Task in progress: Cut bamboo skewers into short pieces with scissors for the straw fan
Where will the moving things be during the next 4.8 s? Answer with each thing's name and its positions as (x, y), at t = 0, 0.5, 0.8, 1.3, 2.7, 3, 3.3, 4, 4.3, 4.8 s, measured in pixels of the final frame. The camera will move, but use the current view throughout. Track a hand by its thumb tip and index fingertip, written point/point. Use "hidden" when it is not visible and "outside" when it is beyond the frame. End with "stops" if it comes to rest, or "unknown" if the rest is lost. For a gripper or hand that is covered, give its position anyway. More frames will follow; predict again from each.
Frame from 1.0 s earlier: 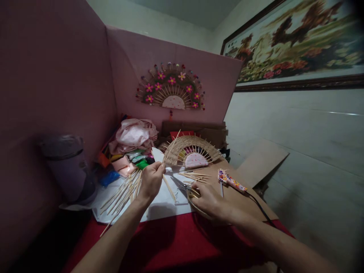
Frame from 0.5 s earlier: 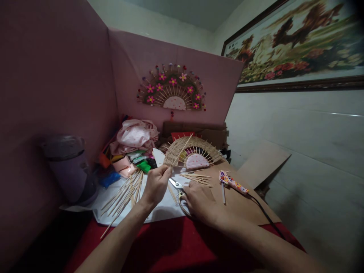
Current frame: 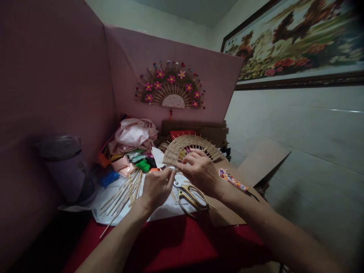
long bamboo skewer: (170, 192) (170, 192) (170, 192) (167, 186) (166, 147) (167, 147) (168, 148) (165, 147) (167, 149) (168, 150)
short bamboo piece: hidden hidden hidden hidden (154, 180) (162, 182) (164, 178) hidden hidden hidden
left hand: (175, 172)/(170, 180) (174, 173)/(169, 181) (178, 175)/(171, 188) (159, 163)/(161, 170) (153, 156)/(155, 158) (164, 163)/(165, 166) (167, 165)/(168, 167) (167, 165)/(168, 169) (169, 165)/(170, 166) (170, 164)/(171, 165)
right hand: (179, 169)/(177, 167) (177, 171)/(181, 174) (180, 174)/(181, 177) (189, 175)/(186, 176) (166, 179)/(167, 180) (165, 183)/(165, 184) (165, 183)/(165, 184) (166, 186)/(166, 187) (167, 188)/(164, 188) (167, 192)/(164, 192)

